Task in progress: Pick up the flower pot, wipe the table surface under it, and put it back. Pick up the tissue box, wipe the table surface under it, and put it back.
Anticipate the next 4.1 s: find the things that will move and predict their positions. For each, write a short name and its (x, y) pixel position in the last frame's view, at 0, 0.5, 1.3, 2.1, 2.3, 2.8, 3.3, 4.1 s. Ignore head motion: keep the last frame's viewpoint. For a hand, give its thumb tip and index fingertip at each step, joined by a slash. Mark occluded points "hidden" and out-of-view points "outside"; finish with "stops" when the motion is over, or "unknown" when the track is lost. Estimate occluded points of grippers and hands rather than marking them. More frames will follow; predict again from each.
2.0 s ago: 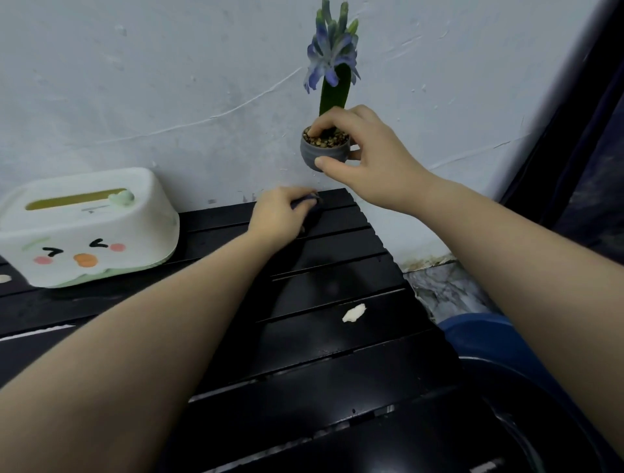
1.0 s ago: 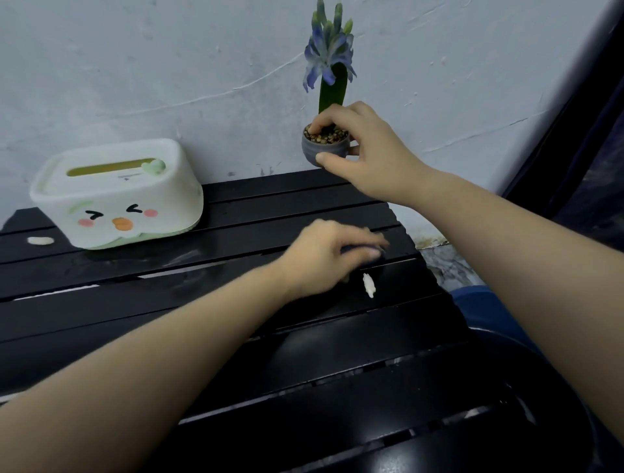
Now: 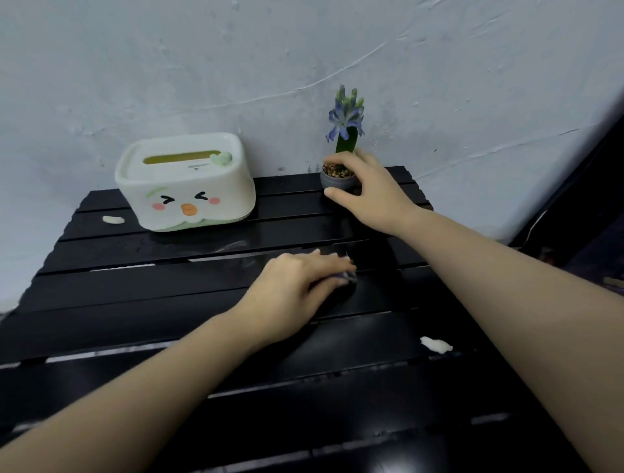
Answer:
white tissue box with cartoon face: (187, 182) (187, 182) (179, 184) (190, 92) (193, 92) (201, 90) (206, 94) (200, 109)
dark blue cloth: (342, 276) (201, 259) (105, 201) (87, 181) (122, 184) (206, 190) (284, 195) (330, 262)
left hand: (341, 280)/(354, 266) (198, 245)/(206, 229) (96, 194)/(109, 191) (96, 181)/(89, 175) (99, 217)/(89, 212) (138, 208)/(143, 202) (271, 184)/(281, 178) (315, 259)/(330, 248)
right hand: (323, 190)/(322, 165) (236, 189)/(239, 151) (175, 213)/(200, 148) (181, 120)/(226, 43) (188, 119)/(231, 48) (199, 120)/(243, 51) (207, 127)/(249, 54) (207, 141)/(243, 66)

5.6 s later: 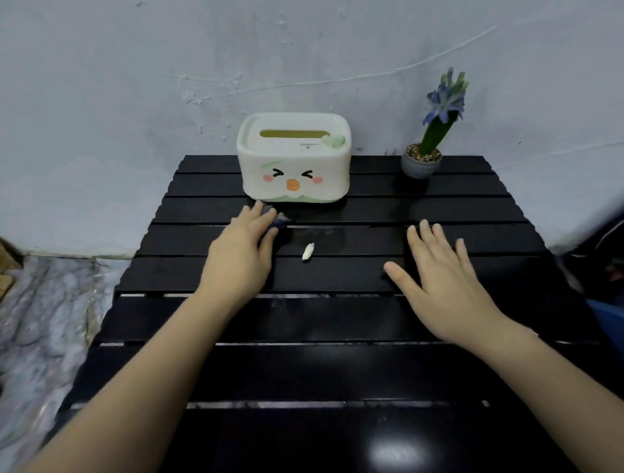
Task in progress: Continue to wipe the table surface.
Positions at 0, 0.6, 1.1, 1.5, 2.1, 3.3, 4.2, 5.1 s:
dark blue cloth: (276, 217) (290, 231) (395, 319) (256, 310) (460, 282) outside outside (509, 392)
left hand: (271, 229)/(275, 210) (281, 235)/(292, 222) (386, 315)/(402, 295) (267, 338)/(255, 310) (453, 305)/(446, 269) outside outside (536, 416)/(506, 324)
right hand: (391, 262)/(412, 224) (411, 275)/(418, 240) (478, 351)/(473, 306) outside outside outside outside outside

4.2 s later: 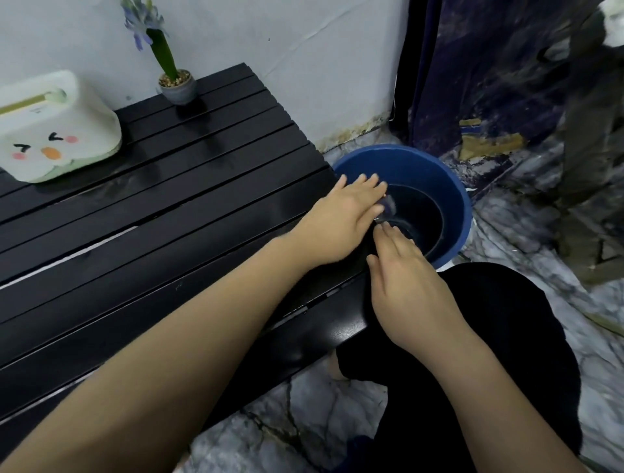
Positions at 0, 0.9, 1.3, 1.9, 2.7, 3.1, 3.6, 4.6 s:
dark blue cloth: (383, 206) (252, 226) (179, 173) (315, 159) (235, 330) (363, 261) (360, 150) (16, 441)
left hand: (377, 205)/(382, 181) (255, 230)/(231, 183) (180, 172)/(170, 155) (304, 167)/(309, 149) (215, 349)/(228, 298) (345, 265)/(357, 228) (364, 137)/(369, 141) outside
right hand: (373, 255)/(378, 220) (327, 252)/(336, 214) (316, 249)/(325, 209) (347, 241)/(354, 209) (365, 250)/(372, 216) (388, 250)/(387, 216) (370, 252)/(377, 213) (128, 380)/(133, 327)

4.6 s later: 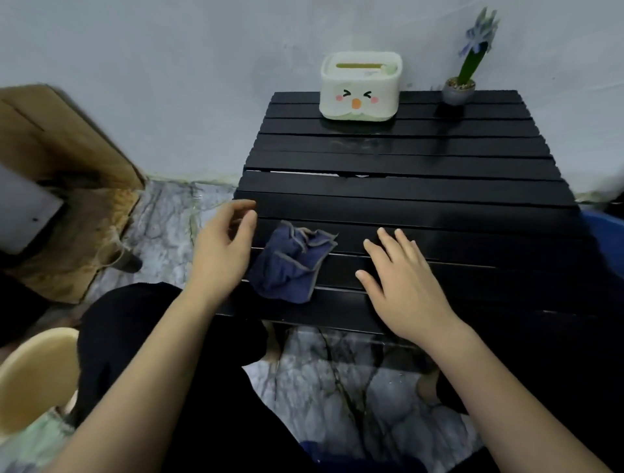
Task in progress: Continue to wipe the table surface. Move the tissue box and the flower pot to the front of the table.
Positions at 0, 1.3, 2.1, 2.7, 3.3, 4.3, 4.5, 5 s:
white tissue box with cartoon face: (361, 87) (361, 87) (361, 87) (361, 87) (359, 82) (350, 94) (342, 116) (337, 127)
dark blue cloth: (291, 261) (268, 271) (282, 264) (264, 256) stops
left hand: (252, 214)/(255, 206) (231, 248)/(229, 240) (295, 270)/(278, 232) (334, 210)/(336, 199) (353, 93)/(340, 47) (332, 131)/(308, 58) (325, 152)/(301, 79) (322, 164)/(292, 97)
right hand: (361, 270)/(369, 240) (361, 268)/(367, 239) (361, 268)/(368, 238) (353, 211)/(355, 192) (365, 89)/(378, 45) (354, 117)/(387, 45) (347, 142)/(379, 71) (344, 152)/(374, 80)

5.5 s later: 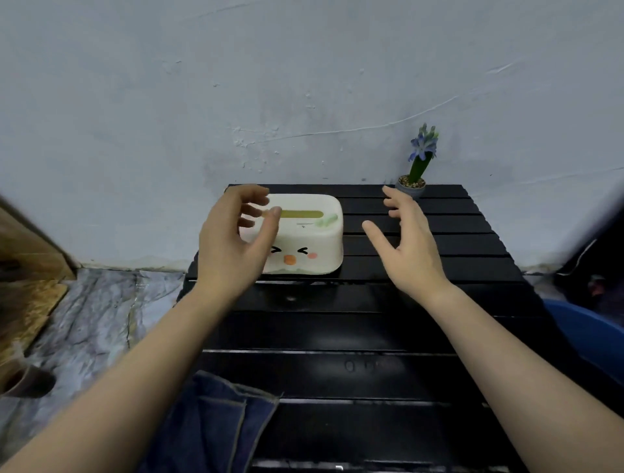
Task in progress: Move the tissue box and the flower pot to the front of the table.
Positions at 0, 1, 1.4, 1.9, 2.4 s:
small gray pot with blue flower: (411, 181) (412, 182) (407, 202) (377, 246) (377, 246)
left hand: (274, 207)/(266, 193) (408, 253)/(392, 237) (410, 271)/(394, 262) (334, 332)/(324, 320) (331, 339)/(325, 323)
right hand: (369, 222)/(386, 188) (401, 196)/(397, 180) (392, 219)/(385, 196) (366, 269)/(356, 243) (364, 268)/(357, 235)

